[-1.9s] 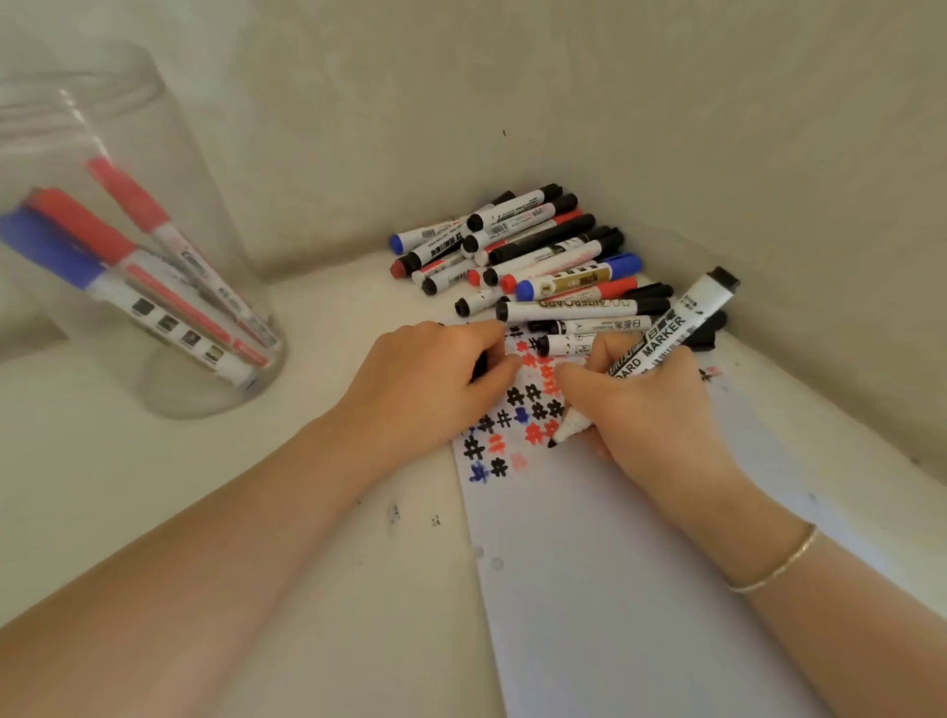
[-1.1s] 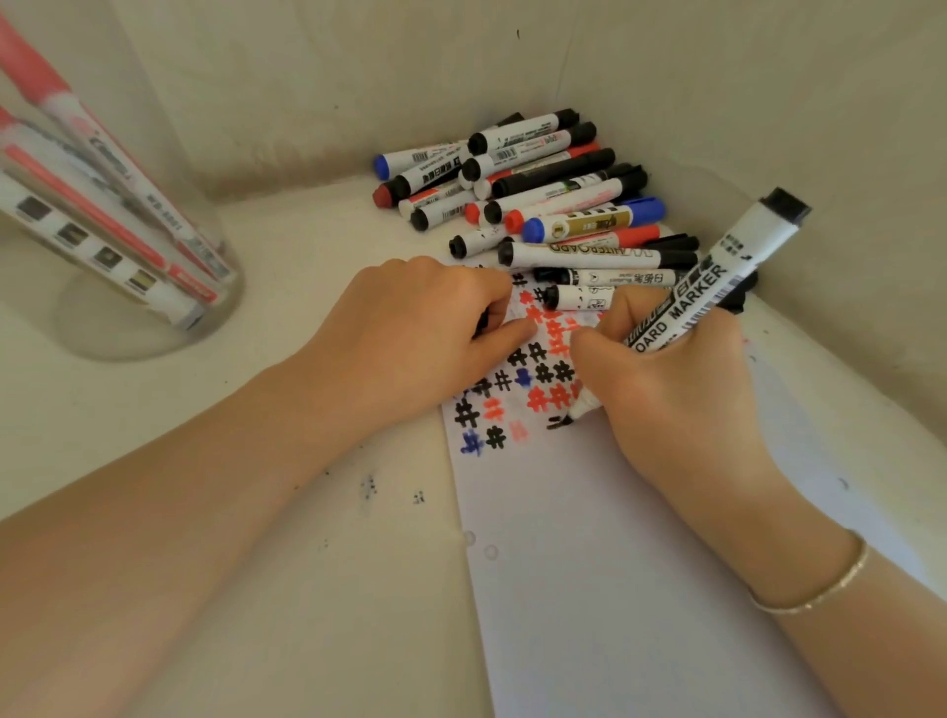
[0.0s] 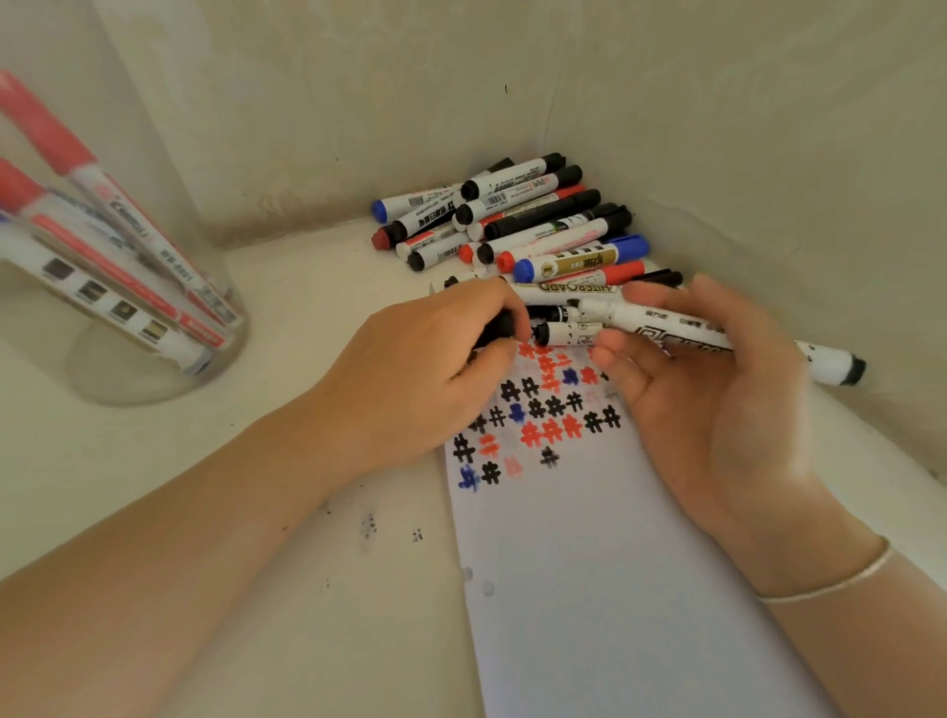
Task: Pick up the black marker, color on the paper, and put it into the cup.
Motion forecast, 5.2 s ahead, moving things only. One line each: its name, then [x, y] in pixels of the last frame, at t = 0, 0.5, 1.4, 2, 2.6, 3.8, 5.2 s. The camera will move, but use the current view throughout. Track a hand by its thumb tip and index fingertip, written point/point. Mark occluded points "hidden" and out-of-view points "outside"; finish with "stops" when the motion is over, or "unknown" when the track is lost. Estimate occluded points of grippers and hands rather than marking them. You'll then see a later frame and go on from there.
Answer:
white board marker with black ends: [710, 338] [672, 347] [591, 366] outside [123, 213] stops
white whiteboard marker with black ends: [436, 212] [436, 212] [436, 212] [436, 212] [334, 111] [596, 194] [701, 363]
black marker cap: [497, 327] [508, 339] [289, 126] outside hidden [34, 119] [34, 119]
black marker cap: [499, 167] [499, 167] [499, 167] hidden hidden [453, 339] [419, 341]
left hand: [515, 334]/[536, 334] [538, 351]/[539, 347] [536, 301]/[515, 403] unknown
right hand: [677, 278]/[637, 292] [626, 304]/[637, 335] [618, 299]/[599, 366] [465, 168]/[457, 156] [335, 187]/[313, 134] [465, 214]/[473, 248] [594, 377]/[633, 411]

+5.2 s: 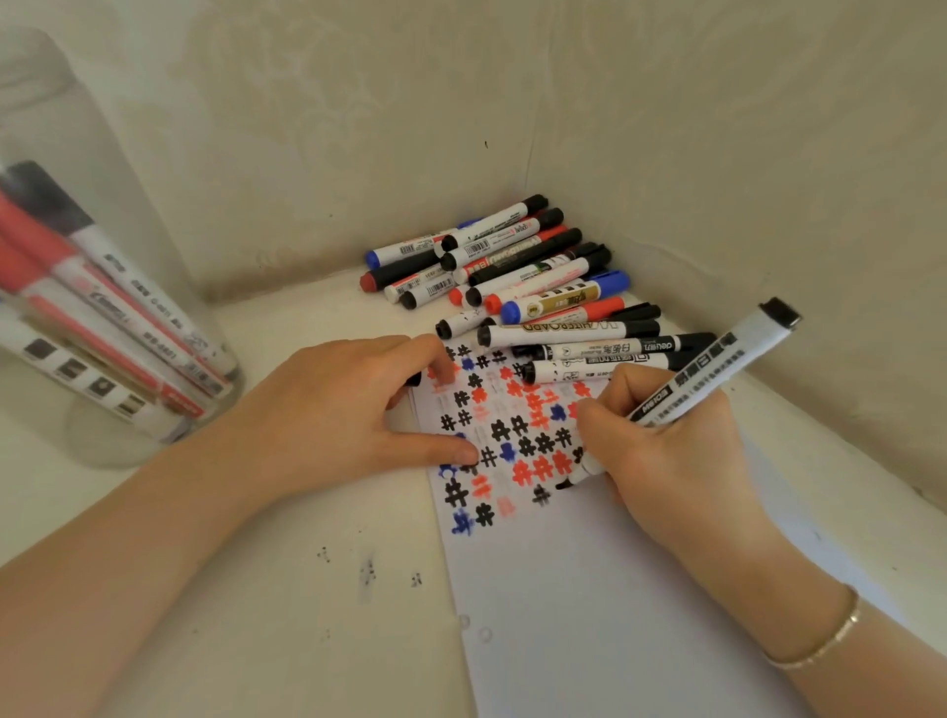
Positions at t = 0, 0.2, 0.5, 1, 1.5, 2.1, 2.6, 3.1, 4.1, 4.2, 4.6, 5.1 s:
white whiteboard marker with black ends: [682, 392] [686, 390] [686, 385] [687, 386] [682, 364] [621, 390] [577, 385] [506, 407] hidden hidden [50, 100] [119, 268]
black marker with red ends: [411, 266] [411, 266] [411, 266] [411, 266] [411, 266] [411, 266] [411, 266] [411, 266] [411, 266] [411, 266] [411, 266] [299, 79]
black marker cap: [413, 379] [414, 379] [414, 378] [413, 377] [409, 320] [467, 408] [454, 402] [361, 292] hidden hidden outside [35, 136]
left hand: [486, 457]/[471, 379] [486, 459]/[471, 381] [486, 456]/[468, 381] [486, 458]/[464, 382] [489, 375]/[457, 303] [508, 418]/[534, 397] [517, 402]/[540, 384] [470, 314]/[460, 396] unknown
right hand: [581, 410]/[621, 442] [576, 412]/[612, 441] [584, 414]/[616, 443] [577, 413]/[613, 437] [601, 326]/[580, 330] [574, 362]/[569, 386] [604, 341]/[551, 344] [508, 382]/[513, 415] [239, 154]/[199, 43] [356, 226]/[323, 186] [380, 270]/[366, 266] [356, 13]/outside

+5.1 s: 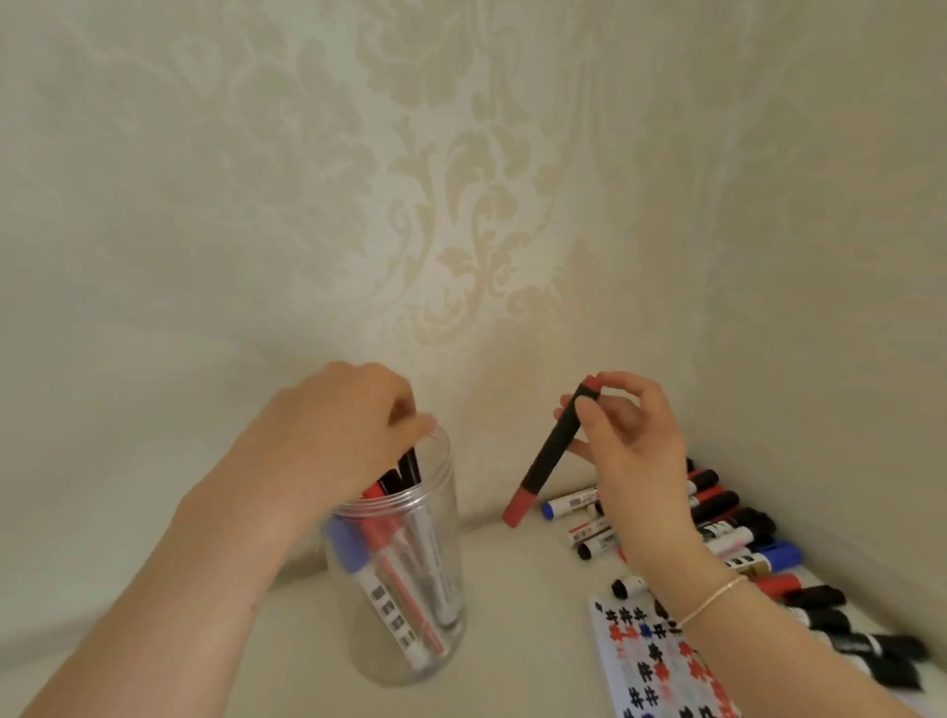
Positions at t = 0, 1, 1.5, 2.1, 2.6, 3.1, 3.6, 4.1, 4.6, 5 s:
black marker with red ends: [553, 450] [736, 580] [924, 716] outside outside outside outside [890, 715] outside [910, 634]
red marker cap: [519, 506] hidden hidden [606, 652] [636, 660] [636, 660] [636, 660] [636, 660] [639, 656] [650, 645]
left hand: [438, 410]/[413, 422] [741, 651]/[752, 610] [651, 668]/[653, 647] outside outside/[741, 703] outside outside outside [686, 676]/[633, 611] [665, 660]/[656, 628]
right hand: [580, 402]/[587, 382] [662, 535]/[708, 584] [758, 684]/[794, 701] [778, 708]/outside [776, 715]/outside [784, 717]/outside [777, 717]/outside outside [784, 660]/[820, 706] [811, 577]/[819, 615]

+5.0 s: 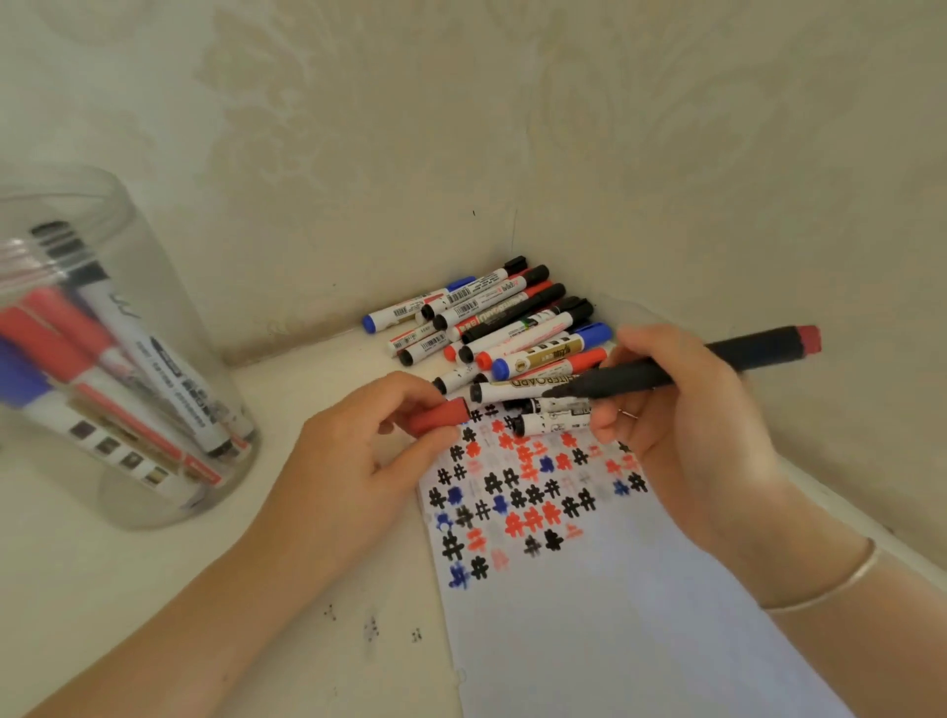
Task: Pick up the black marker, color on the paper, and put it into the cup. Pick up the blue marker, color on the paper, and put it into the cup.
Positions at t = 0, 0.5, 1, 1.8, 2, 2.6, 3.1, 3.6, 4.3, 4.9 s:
black marker with red ends: [688, 363] [564, 376] [471, 402] outside outside [187, 362] [168, 336] stops
blue marker with gold label: [416, 306] [416, 306] [416, 306] [416, 306] [416, 306] [349, 289] [500, 244] [550, 312] [651, 370] [679, 426]
red marker cap: [438, 417] [449, 423] [345, 426] hidden outside outside [75, 231] stops
blue marker cap: [460, 283] [460, 283] [460, 283] hidden hidden hidden [443, 314] [466, 375] [425, 421] [407, 428]
left hand: [467, 433]/[461, 407] [484, 438]/[484, 406] [420, 368]/[444, 434] unknown
right hand: [612, 328]/[614, 360] [500, 353]/[520, 376] [481, 313]/[530, 380] [350, 197]/[359, 258] [401, 311]/[383, 301] [354, 284]/[336, 271] [499, 202]/[511, 214] [470, 303]/[497, 336] [609, 324]/[605, 354] [596, 438]/[620, 457]

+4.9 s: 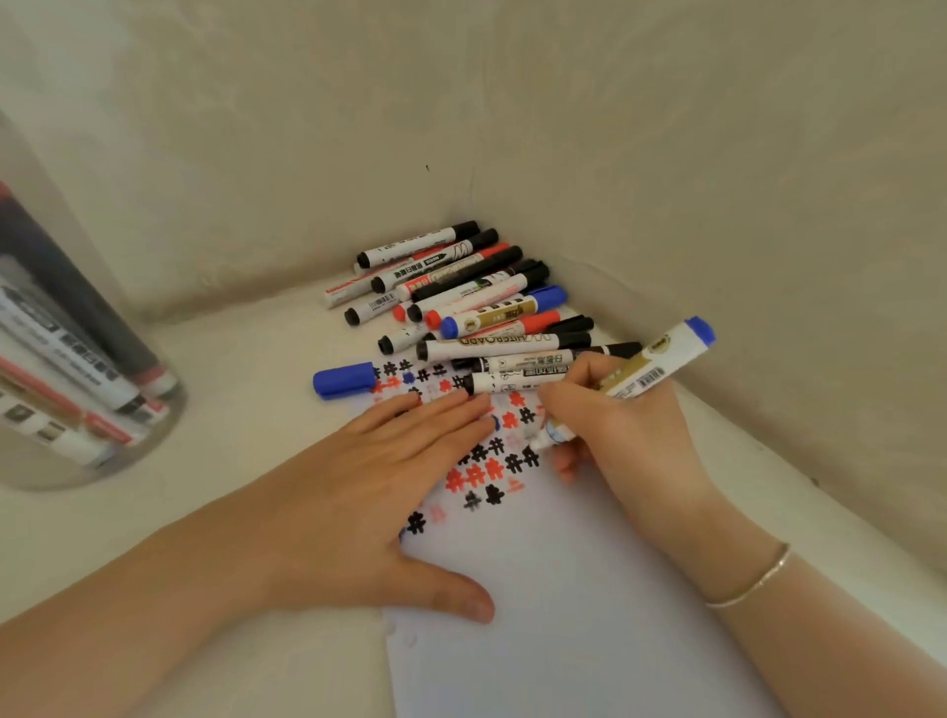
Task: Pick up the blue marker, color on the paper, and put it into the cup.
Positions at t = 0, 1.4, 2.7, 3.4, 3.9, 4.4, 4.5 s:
blue marker with gold label: [624, 382] [620, 382] [544, 293] [440, 342] [418, 349] hidden hidden
white whiteboard marker with black ends: [434, 262] [434, 262] [434, 262] [434, 262] [434, 262] [405, 228] [398, 219]
blue marker cap: [345, 380] [345, 380] [376, 365] [328, 385] [302, 380] hidden hidden
black marker cap: [484, 240] [484, 240] [484, 240] [484, 240] [484, 240] [446, 230] [436, 227]
left hand: [499, 614]/[516, 400] [498, 611]/[507, 393] [413, 383]/[405, 361] [395, 360]/[404, 371] [379, 330]/[364, 380] unknown
right hand: [542, 395]/[564, 413] [549, 406]/[576, 425] [499, 273]/[486, 289] [453, 260]/[446, 309] [441, 273]/[465, 312] [302, 150]/[320, 161] [366, 265]/[349, 220]

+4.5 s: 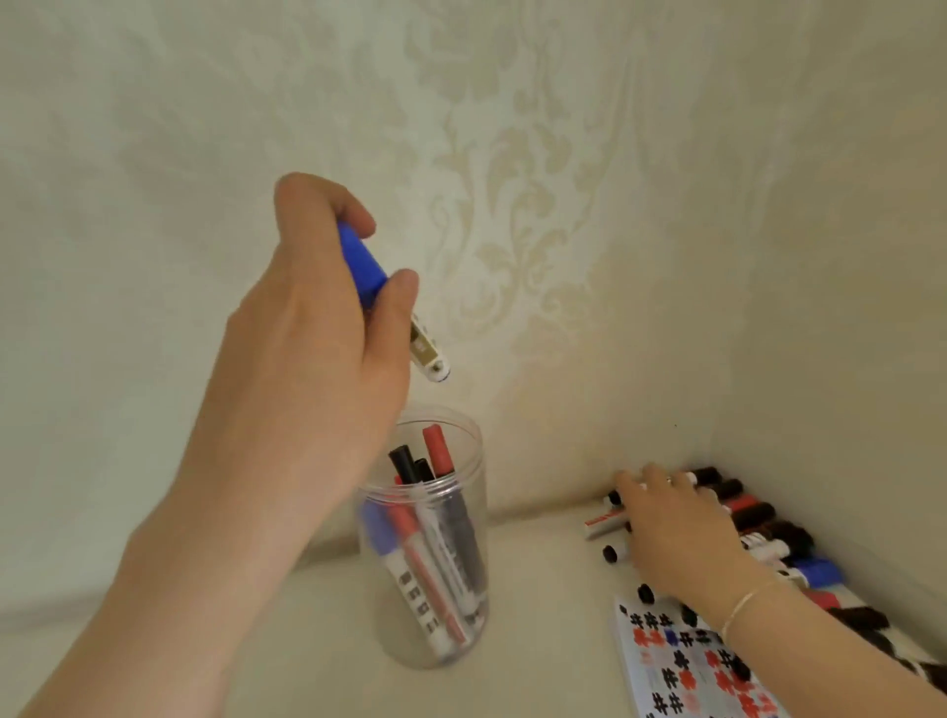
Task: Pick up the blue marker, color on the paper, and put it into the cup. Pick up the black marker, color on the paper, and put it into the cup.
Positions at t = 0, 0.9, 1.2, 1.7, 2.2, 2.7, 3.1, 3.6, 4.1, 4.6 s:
blue marker with gold label: [407, 323] [461, 561] [450, 563] stops
white whiteboard marker with black ends: [672, 494] [650, 455] [658, 466] [751, 473] [930, 533] outside outside outside outside outside
blue marker cap: [361, 266] [456, 502] [449, 508] stops
black marker cap: [698, 496] [623, 504] [614, 524] [650, 560] [689, 597] [663, 648] [642, 689] stops
left hand: [410, 262]/[369, 227] [457, 486]/[477, 482] [471, 387]/[476, 399] [714, 516]/[742, 501] [765, 611]/[738, 555] [681, 656]/[693, 639] outside outside outside outside
right hand: [628, 513]/[613, 471] [658, 426]/[661, 402] [686, 415]/[694, 415] [662, 464]/[718, 483] [838, 487]/[863, 531] [838, 707]/outside outside outside outside outside

